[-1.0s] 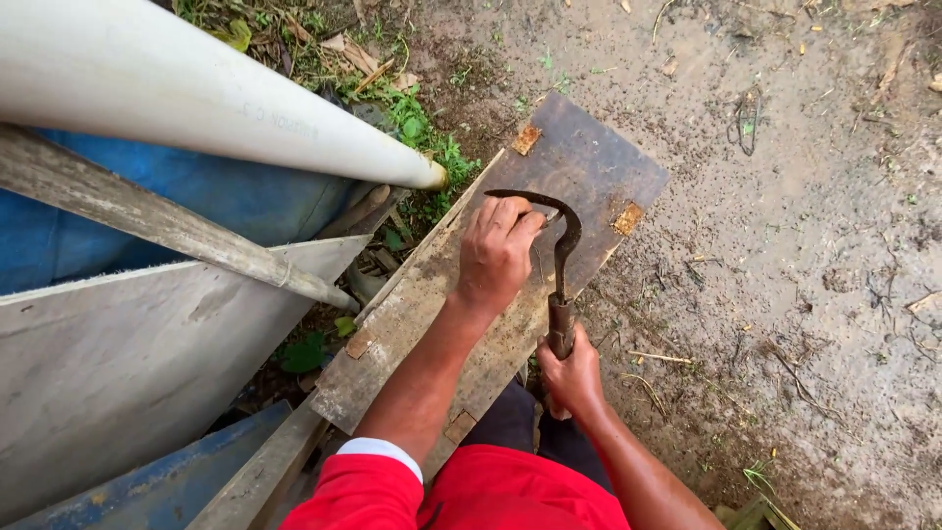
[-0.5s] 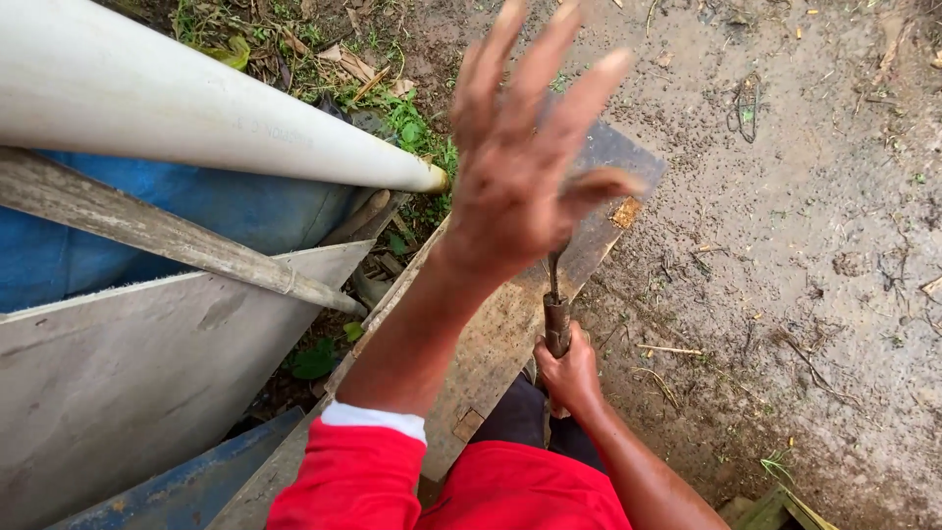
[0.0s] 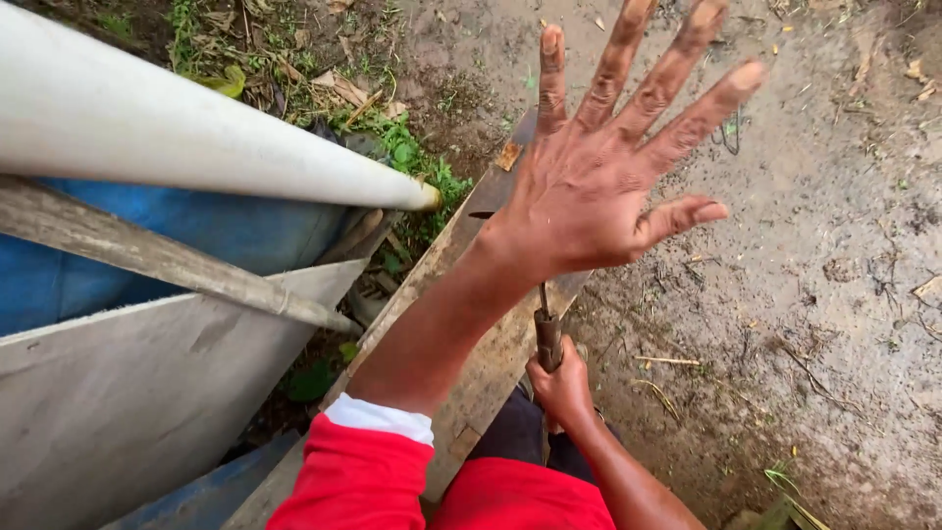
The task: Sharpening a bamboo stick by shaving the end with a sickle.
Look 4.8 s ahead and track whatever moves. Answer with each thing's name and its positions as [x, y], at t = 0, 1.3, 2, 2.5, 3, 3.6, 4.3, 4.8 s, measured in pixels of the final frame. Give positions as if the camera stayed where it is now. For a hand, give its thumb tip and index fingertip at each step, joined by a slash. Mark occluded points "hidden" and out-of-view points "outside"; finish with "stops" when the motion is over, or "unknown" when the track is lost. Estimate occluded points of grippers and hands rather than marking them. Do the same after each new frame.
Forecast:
sickle with wooden handle: [545, 306] [544, 300] [547, 307] [552, 302] [556, 289] [563, 282] [551, 282] [546, 277]
left hand: [728, 207]/[746, 74] [522, 236]/[523, 236] [544, 237]/[536, 235] [547, 238]/[542, 235] [537, 229]/[533, 231] [534, 228]/[530, 231] [526, 226]/[523, 230] [524, 221]/[520, 223]
right hand: [535, 355]/[546, 359] [542, 354]/[553, 351] [548, 358]/[559, 355] [554, 351]/[567, 351] [562, 344]/[565, 340] [581, 340]/[586, 336] [570, 339]/[573, 338] [567, 335]/[564, 330]

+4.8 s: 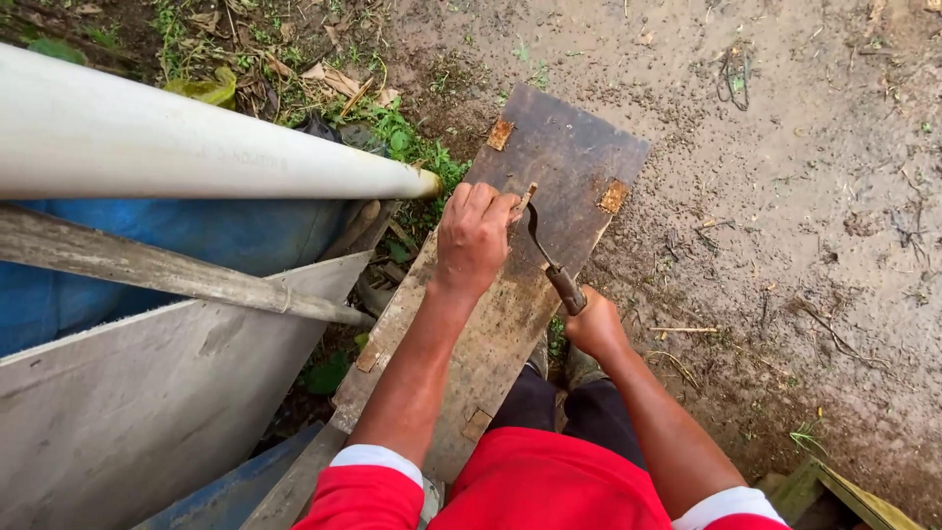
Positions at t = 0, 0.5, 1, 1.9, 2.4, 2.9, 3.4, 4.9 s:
sickle with wooden handle: [548, 259] [552, 274] [549, 269] [549, 266] [558, 260] [549, 269] [550, 272] [543, 305]
short bamboo stick: [523, 203] [530, 210] [521, 206] [519, 202] [520, 200] [523, 213] [526, 214] [527, 268]
left hand: [514, 206]/[511, 208] [524, 210]/[518, 214] [513, 205]/[511, 210] [510, 204]/[509, 209] [516, 208]/[504, 210] [505, 212]/[505, 219] [504, 211]/[508, 219] [520, 260]/[510, 263]
right hand: [573, 316]/[570, 311] [573, 338]/[571, 333] [568, 329]/[567, 326] [570, 324]/[569, 319] [584, 318]/[586, 312] [578, 325]/[578, 316] [575, 330]/[578, 323] [555, 361]/[563, 355]

